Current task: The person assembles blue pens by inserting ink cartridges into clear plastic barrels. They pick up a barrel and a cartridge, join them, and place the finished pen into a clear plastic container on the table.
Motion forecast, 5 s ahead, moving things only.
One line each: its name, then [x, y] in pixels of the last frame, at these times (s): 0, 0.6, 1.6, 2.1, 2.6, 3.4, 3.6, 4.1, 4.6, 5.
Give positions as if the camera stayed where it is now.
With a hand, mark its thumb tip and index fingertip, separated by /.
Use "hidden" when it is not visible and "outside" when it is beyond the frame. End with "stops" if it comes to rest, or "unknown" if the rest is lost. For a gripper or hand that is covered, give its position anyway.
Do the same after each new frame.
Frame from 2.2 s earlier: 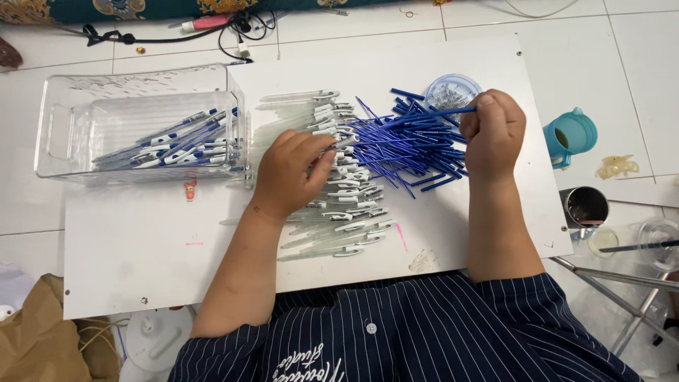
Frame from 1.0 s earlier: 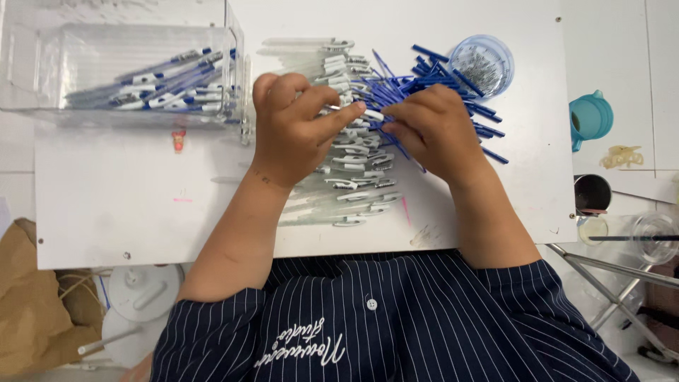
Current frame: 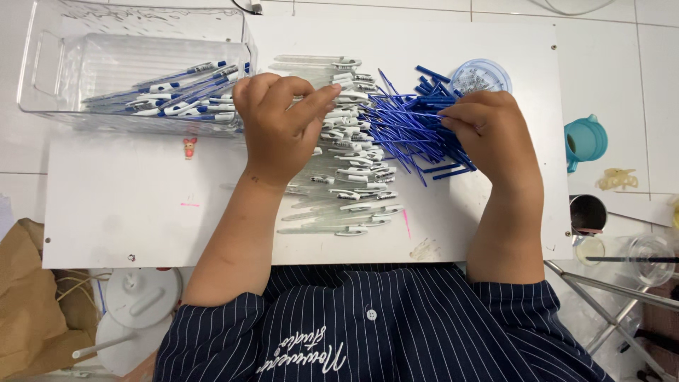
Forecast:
clear pen with white clip: [337, 97] [378, 129] hidden hidden hidden hidden hidden hidden hidden hidden
clear pen with white clip: hidden hidden hidden [197, 69] [367, 137] [334, 129] [334, 130] [363, 145] [370, 147] [324, 142]
dark blue pen tube: hidden hidden hidden hidden [402, 135] [470, 120] [473, 120] hidden hidden hidden
left hand: [326, 95]/[339, 90] [377, 124]/[392, 121] [265, 96]/[261, 85] [194, 70]/[195, 71] [351, 145]/[357, 131] [322, 137]/[327, 130] [327, 136]/[329, 130] [349, 146]/[360, 139] [353, 142]/[368, 145] [316, 153]/[323, 142]
right hand: [443, 117]/[439, 109] [413, 124]/[400, 124] [489, 73]/[486, 73] [494, 79]/[489, 78] [414, 130]/[408, 124] [499, 115]/[486, 124] [503, 115]/[488, 123] [449, 125]/[429, 127] [404, 146]/[385, 147] [479, 80]/[477, 68]

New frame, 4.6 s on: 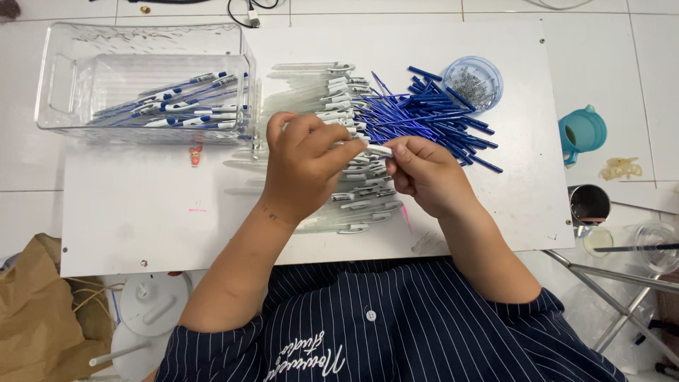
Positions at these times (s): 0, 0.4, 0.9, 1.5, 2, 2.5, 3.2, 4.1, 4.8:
clear pen with white clip: [363, 149] [320, 146] hidden hidden hidden hidden hidden hidden hidden
clear pen with white clip: hidden hidden hidden [249, 60] [370, 156] [369, 161] [324, 131] [326, 125] [326, 136]
dark blue pen tube: hidden hidden hidden hidden [407, 154] [403, 160] [442, 127] hidden hidden
left hand: [346, 144]/[359, 145] [313, 157]/[319, 146] [193, 70]/[197, 65] [231, 75]/[230, 64] [356, 159]/[361, 148] [352, 164]/[350, 167] [308, 137]/[311, 130] [311, 132]/[314, 123] [315, 142]/[317, 135]
right hand: [397, 146]/[379, 148] [469, 80]/[465, 69] [495, 71]/[487, 66] [446, 100]/[441, 88] [414, 156]/[407, 147] [410, 156]/[406, 164] [466, 120]/[453, 125] [439, 121]/[435, 115] [467, 79]/[448, 97]

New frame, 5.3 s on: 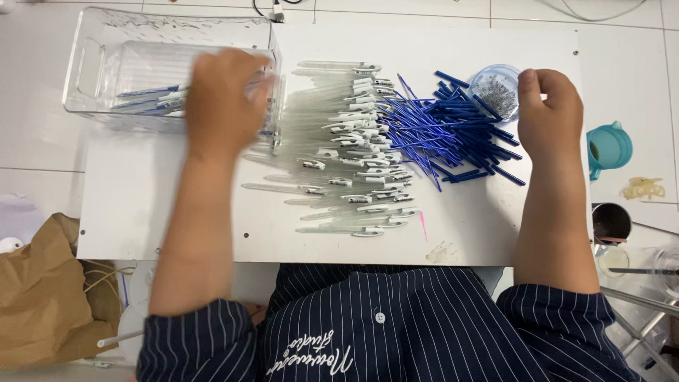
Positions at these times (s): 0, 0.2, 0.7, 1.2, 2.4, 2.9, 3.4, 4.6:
clear pen with white clip: [226, 82] [225, 81] [302, 71] [398, 145] [368, 136] [360, 131] [403, 145] [372, 123]
left hand: [270, 79]/[268, 63] [227, 73]/[232, 77] [281, 87]/[288, 74] [378, 154]/[385, 141] [355, 144]/[359, 136] [344, 139]/[352, 132] [402, 132]/[402, 145] [367, 123]/[373, 122]
right hand: [530, 71]/[520, 82] [525, 85]/[519, 96] [466, 124]/[461, 117] [440, 140]/[435, 134] [473, 124]/[465, 108] [461, 125]/[463, 113] [456, 123]/[412, 153] [440, 133]/[435, 126]

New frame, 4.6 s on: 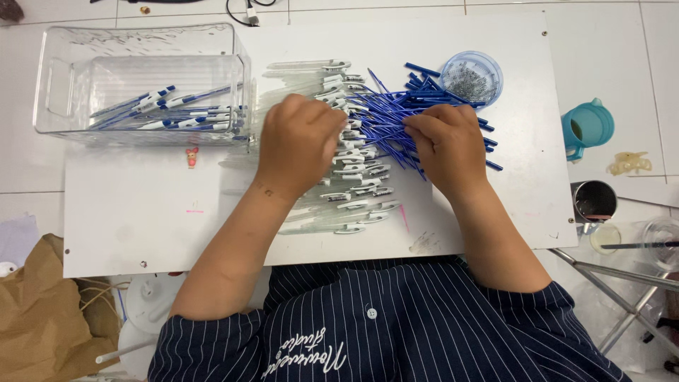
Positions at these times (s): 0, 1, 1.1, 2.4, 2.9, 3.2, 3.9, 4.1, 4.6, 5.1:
clear pen with white clip: hidden hidden hidden [364, 125] [370, 136] [343, 113] [346, 118] [346, 120] [339, 113] [359, 135]
dark blue pen tube: hidden hidden hidden [397, 120] [402, 131] [449, 96] [448, 97] [448, 97] [448, 98] [402, 128]
left hand: [337, 122]/[343, 121] [190, 99]/[199, 98] [190, 100]/[197, 98] [353, 124]/[355, 117] [358, 139]/[361, 129] [335, 123]/[340, 108] [338, 125]/[339, 117] [338, 125]/[339, 118] [331, 120]/[333, 116] [356, 138]/[358, 128]
right hand: [413, 126]/[407, 119] [474, 73]/[477, 55] [479, 72]/[480, 57] [406, 117]/[399, 112] [411, 125]/[405, 142] [479, 85]/[469, 105] [459, 97]/[455, 109] [454, 85]/[457, 108] [472, 82]/[464, 108] [416, 105]/[415, 133]

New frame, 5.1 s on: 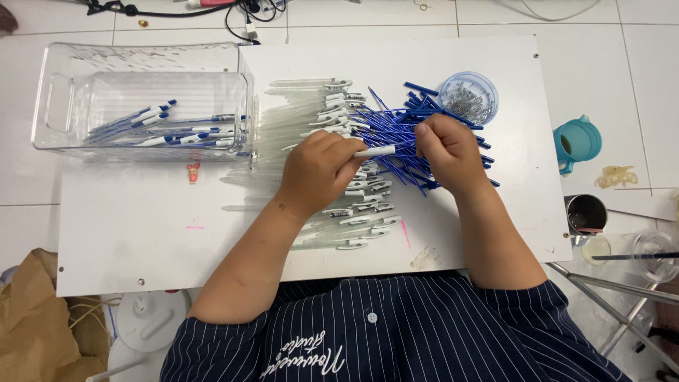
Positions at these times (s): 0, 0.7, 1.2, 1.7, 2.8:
clear pen with white clip: [365, 153] [372, 159] [316, 151] hidden hidden
left hand: [361, 156]/[364, 147] [364, 159]/[371, 153] [310, 162]/[309, 149] [194, 90]/[187, 70] [241, 80]/[241, 71]
right hand: [420, 124]/[418, 151] [380, 159]/[376, 157] [473, 87]/[473, 79] [482, 91]/[482, 84] [431, 119]/[426, 106]

